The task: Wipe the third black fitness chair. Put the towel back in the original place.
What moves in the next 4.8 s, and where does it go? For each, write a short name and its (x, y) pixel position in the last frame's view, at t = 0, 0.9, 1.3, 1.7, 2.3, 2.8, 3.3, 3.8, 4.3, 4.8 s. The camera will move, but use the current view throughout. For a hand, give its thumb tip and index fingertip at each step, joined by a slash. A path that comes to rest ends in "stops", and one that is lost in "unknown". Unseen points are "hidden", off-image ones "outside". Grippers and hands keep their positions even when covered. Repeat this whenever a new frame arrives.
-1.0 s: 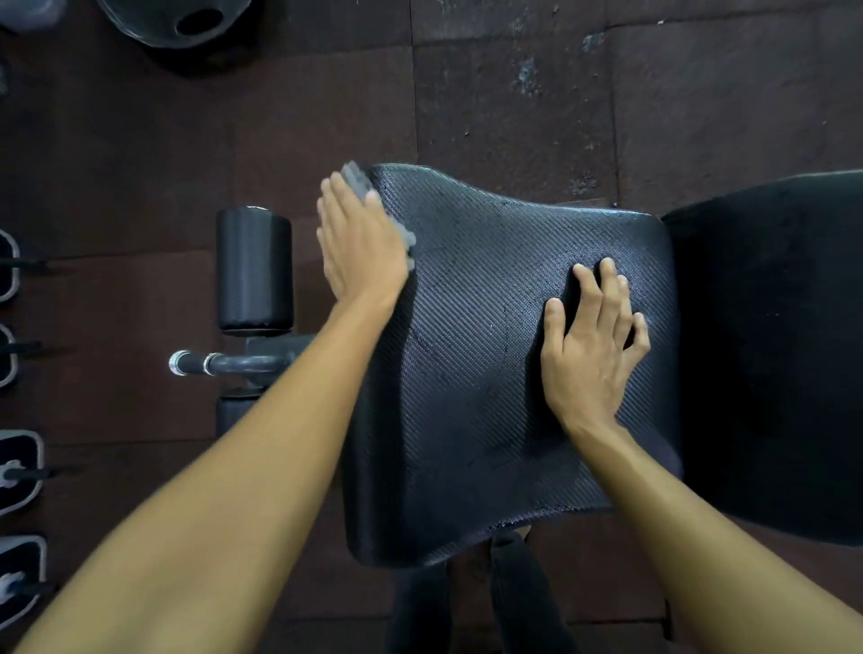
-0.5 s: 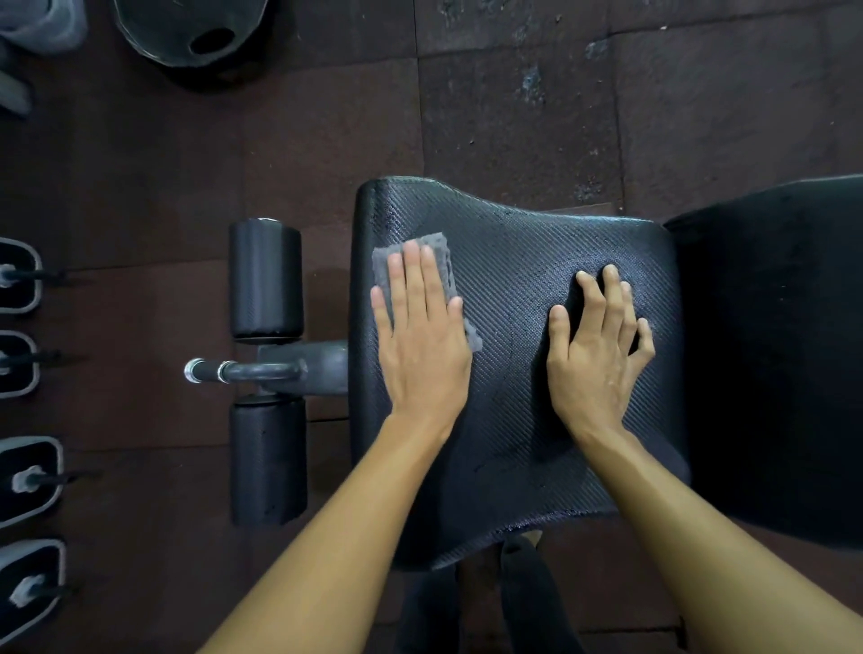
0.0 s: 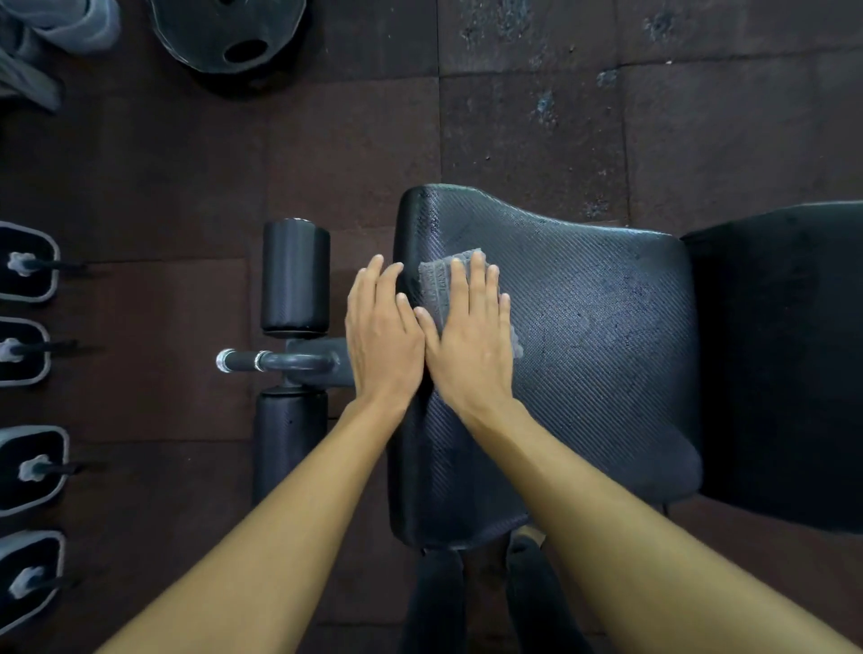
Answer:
left hand: (395, 295)/(395, 266) (338, 332)/(338, 295) outside unknown
right hand: (427, 308)/(461, 263) (468, 257)/(439, 268) unknown

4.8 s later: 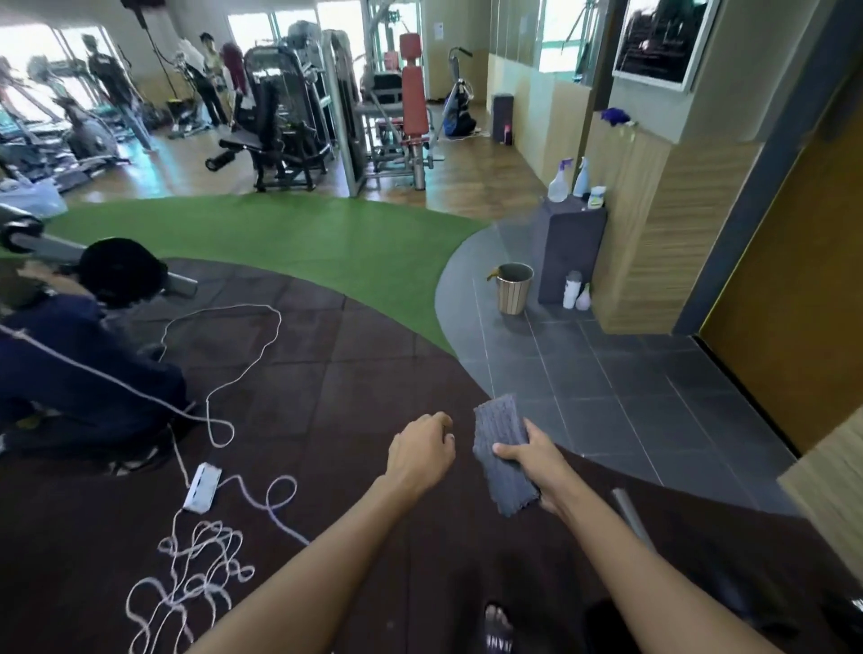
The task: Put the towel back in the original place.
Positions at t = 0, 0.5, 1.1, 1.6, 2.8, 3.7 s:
gray folded towel: (504, 453) (485, 254) (476, 187) (507, 174) (545, 189) (563, 205)
left hand: (448, 432)/(449, 424) (448, 240)/(449, 242) (455, 175)/(457, 176) (491, 160)/(494, 163) (541, 178)/(547, 179) (546, 198)/(557, 193)
right hand: (493, 451)/(492, 424) (477, 250)/(478, 241) (472, 183)/(475, 181) (505, 171)/(509, 170) (545, 186)/(553, 191) (559, 203)/(569, 204)

